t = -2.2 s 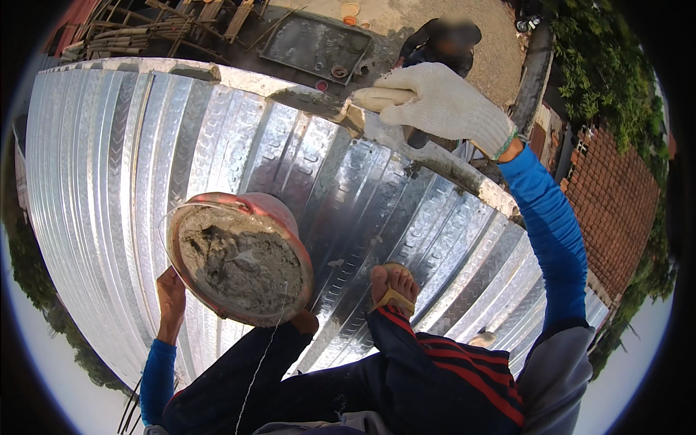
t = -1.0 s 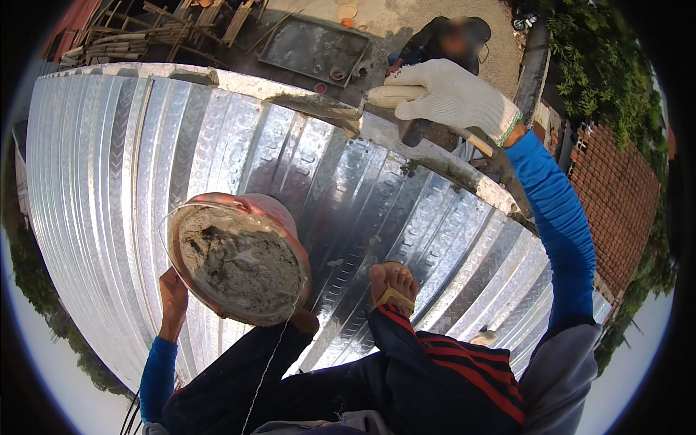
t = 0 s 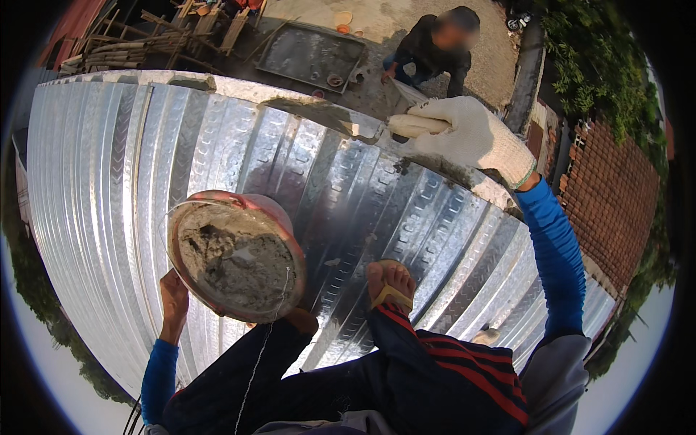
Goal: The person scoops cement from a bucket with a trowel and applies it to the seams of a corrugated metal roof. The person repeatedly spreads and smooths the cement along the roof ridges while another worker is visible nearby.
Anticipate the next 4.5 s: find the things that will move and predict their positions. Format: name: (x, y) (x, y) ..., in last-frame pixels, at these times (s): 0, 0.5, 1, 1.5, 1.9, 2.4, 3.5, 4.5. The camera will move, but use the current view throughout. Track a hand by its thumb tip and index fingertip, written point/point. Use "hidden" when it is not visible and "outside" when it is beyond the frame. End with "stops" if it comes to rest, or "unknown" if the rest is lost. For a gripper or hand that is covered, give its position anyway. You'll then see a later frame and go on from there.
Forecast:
steel trowel with wooden handle: (370, 135) (374, 135) (384, 134) (375, 130) (379, 133) (381, 139) (346, 116) (327, 107)
left hand: (175, 273)/(192, 268) (177, 268)/(191, 268) (179, 267)/(192, 271) (171, 277)/(192, 268) (172, 277)/(192, 268) (179, 272)/(195, 272) (190, 276)/(197, 275) (172, 277)/(196, 270)
right hand: (420, 140)/(415, 113) (424, 139)/(424, 111) (440, 146)/(438, 110) (416, 134)/(412, 100) (425, 141)/(425, 113) (434, 148)/(435, 122) (391, 116)/(393, 90) (371, 105)/(369, 81)

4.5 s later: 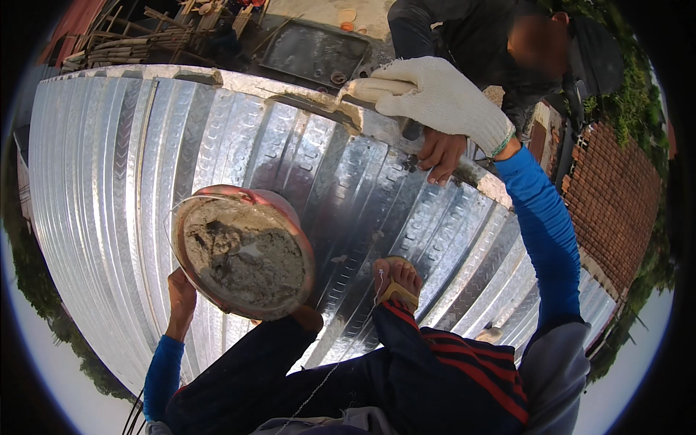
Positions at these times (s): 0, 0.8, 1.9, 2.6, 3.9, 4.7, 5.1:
steel trowel with wooden handle: (337, 103) (388, 198) (378, 174) (351, 204) (395, 147) (395, 139) (382, 127)
left hand: (176, 273)/(200, 266) (182, 274)/(204, 270) (193, 271)/(202, 272) (192, 272)/(182, 252) (187, 291)/(191, 287) stops
right hand: (382, 101)/(379, 77) (403, 237)/(419, 215) (414, 207)/(428, 175) (387, 248)/(399, 217) (443, 161)/(443, 131) (451, 147)/(439, 118) (432, 133)/(425, 105)

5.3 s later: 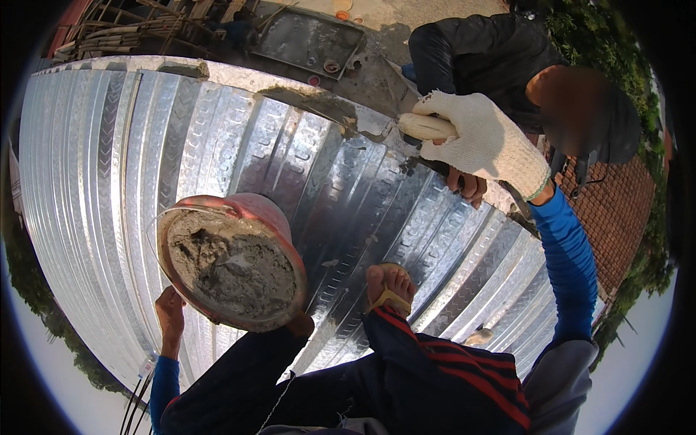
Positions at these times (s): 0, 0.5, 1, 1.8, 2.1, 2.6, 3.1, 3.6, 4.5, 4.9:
steel trowel with wooden handle: (378, 134) (387, 138) (366, 121) (349, 110) (337, 99) (327, 94) (367, 111) (385, 136) (365, 131) (380, 136)
right hand: (424, 146)/(421, 111) (444, 147)/(434, 108) (415, 129)/(405, 96) (395, 114)/(385, 83) (379, 103)/(373, 68) (371, 93)/(363, 58) (422, 122)/(412, 85) (440, 143)/(428, 116) (417, 144)/(410, 115) (432, 150)/(422, 112)

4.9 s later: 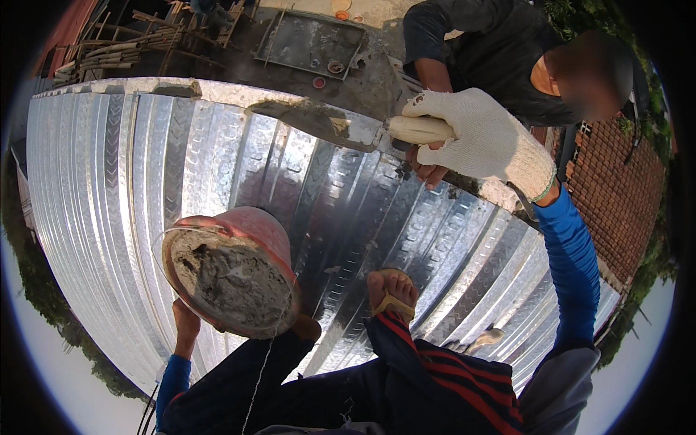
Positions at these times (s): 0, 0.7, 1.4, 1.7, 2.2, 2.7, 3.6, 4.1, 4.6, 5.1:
steel trowel with wooden handle: (368, 144) (373, 131) (342, 117) (354, 115) (326, 113) (370, 125) (371, 207) (338, 214) (333, 202) (386, 192)
right hand: (422, 155)/(410, 115) (433, 137)/(422, 96) (394, 119)/(388, 87) (407, 117)/(397, 80) (374, 107)/(367, 73) (425, 129)/(415, 94) (385, 254)/(398, 240) (327, 262)/(341, 261) (337, 250)/(356, 240) (413, 228)/(427, 206)

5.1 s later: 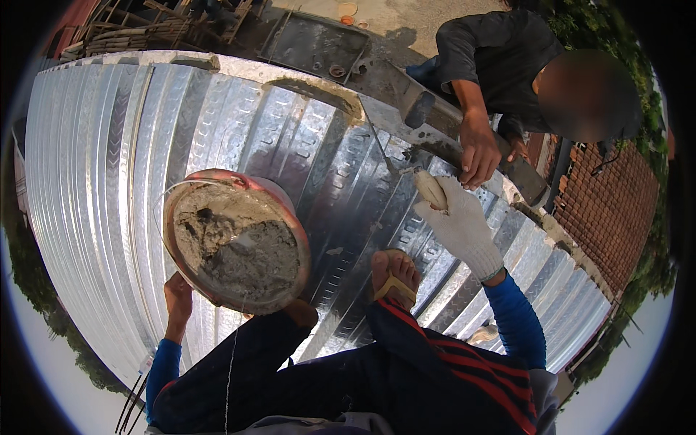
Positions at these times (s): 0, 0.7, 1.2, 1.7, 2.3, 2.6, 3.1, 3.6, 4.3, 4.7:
steel trowel with wooden handle: (395, 171) (403, 132) (396, 126) (379, 120) (353, 97) (341, 101) (335, 88) (318, 78) (349, 95) (365, 81)
left hand: (187, 276)/(194, 271) (188, 275)/(193, 271) (190, 280)/(194, 275) (190, 282)/(194, 275) (190, 286)/(196, 276) (191, 286)/(197, 280) (192, 286)/(197, 285) (194, 292)/(198, 288) (196, 293)/(200, 290) (196, 294)/(201, 294)
right hand: (420, 205)/(433, 187) (448, 159)/(460, 133) (450, 146)/(451, 116) (432, 132)/(441, 111) (399, 96)/(413, 78) (384, 103)/(390, 77) (373, 83)/(384, 61) (362, 70)/(365, 44) (400, 87)/(401, 73) (413, 83)/(415, 71)

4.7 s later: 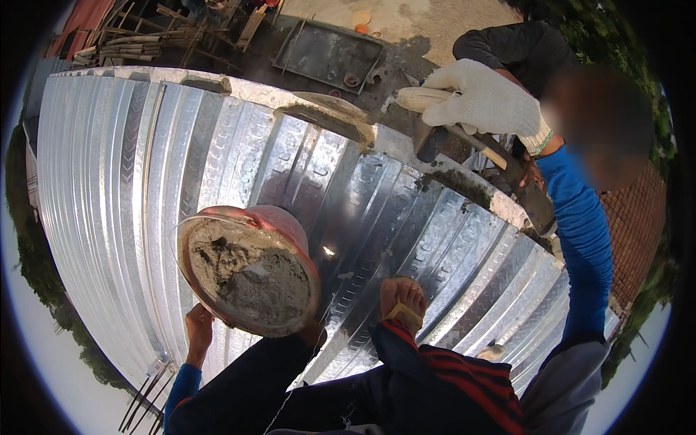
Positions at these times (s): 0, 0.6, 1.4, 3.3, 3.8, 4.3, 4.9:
steel trowel with wooden handle: (377, 114) (387, 132) (379, 121) (384, 228) (370, 266) (316, 277) (286, 275)
left hand: (209, 307)/(213, 308) (207, 322)/(209, 322) (213, 314)/(216, 310) (231, 319)/(232, 310) (227, 310)/(227, 301) (187, 276)/(198, 264) (165, 315)/(159, 300)
right hand: (426, 118)/(428, 102) (440, 151)/(444, 125) (432, 115)/(435, 119) (416, 287)/(426, 263) (441, 303)/(442, 267) (395, 323)/(363, 261) (362, 263)/(327, 219)

